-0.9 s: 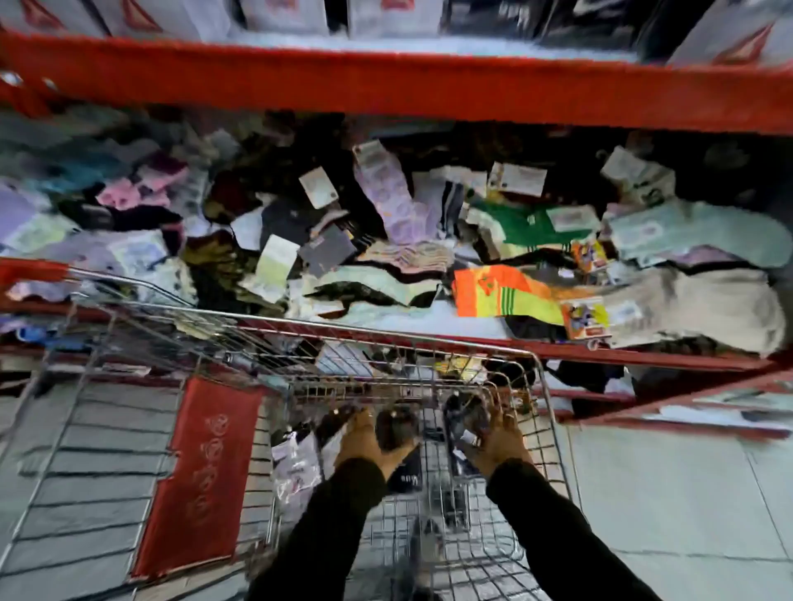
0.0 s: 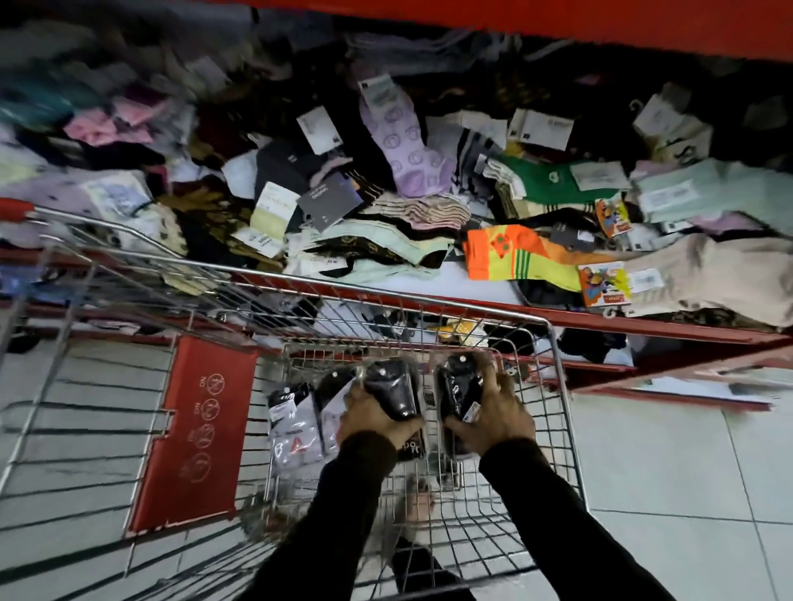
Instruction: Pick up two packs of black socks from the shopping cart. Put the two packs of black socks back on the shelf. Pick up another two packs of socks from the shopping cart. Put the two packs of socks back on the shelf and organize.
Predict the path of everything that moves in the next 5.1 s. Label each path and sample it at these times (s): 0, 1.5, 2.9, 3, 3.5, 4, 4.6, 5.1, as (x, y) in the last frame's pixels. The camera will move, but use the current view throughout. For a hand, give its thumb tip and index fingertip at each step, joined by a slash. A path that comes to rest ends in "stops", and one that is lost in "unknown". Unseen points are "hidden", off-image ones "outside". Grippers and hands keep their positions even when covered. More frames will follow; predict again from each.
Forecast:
black Adidas sock pack: (395, 403) outside hidden hidden hidden hidden outside outside
black sock pack with white sticker: (461, 397) outside hidden hidden hidden hidden outside outside
grey and black Reebok sock pack with sticker: (294, 427) hidden (300, 410) (298, 409) (303, 404) (295, 400) (152, 151) hidden
grey and black Reebok sock pack: (336, 408) hidden (331, 399) (331, 399) (340, 392) (361, 388) (460, 152) hidden
left hand: (431, 416)/(375, 401) outside (311, 421)/(269, 413) (311, 420)/(268, 412) (317, 419)/(283, 406) (314, 416)/(268, 412) (250, 243)/(29, 139) unknown
right hand: (442, 420)/(483, 352) outside (328, 420)/(342, 398) (323, 425)/(347, 394) (330, 430)/(362, 384) (342, 425)/(403, 358) (401, 265)/(561, 113) outside

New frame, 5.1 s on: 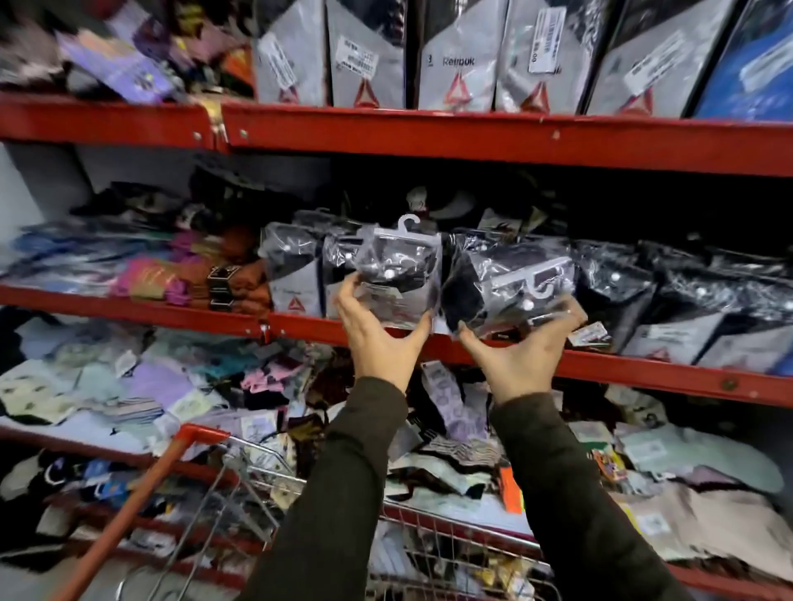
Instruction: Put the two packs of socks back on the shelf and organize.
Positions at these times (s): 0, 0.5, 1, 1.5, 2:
grey and black Reebok sock pack with sticker: (399, 276) (412, 285) stops
grey and black Reebok sock pack: (511, 289) (478, 294) (467, 289) (469, 290) (482, 295)
left hand: (427, 316)/(364, 277) (438, 314)/(382, 279) (410, 311)/(417, 233) (411, 297)/(432, 239) (495, 299)/(508, 224)
right hand: (463, 324)/(541, 297) (452, 318)/(506, 297) (467, 291)/(485, 230) (477, 304)/(461, 251) (565, 301)/(576, 225)

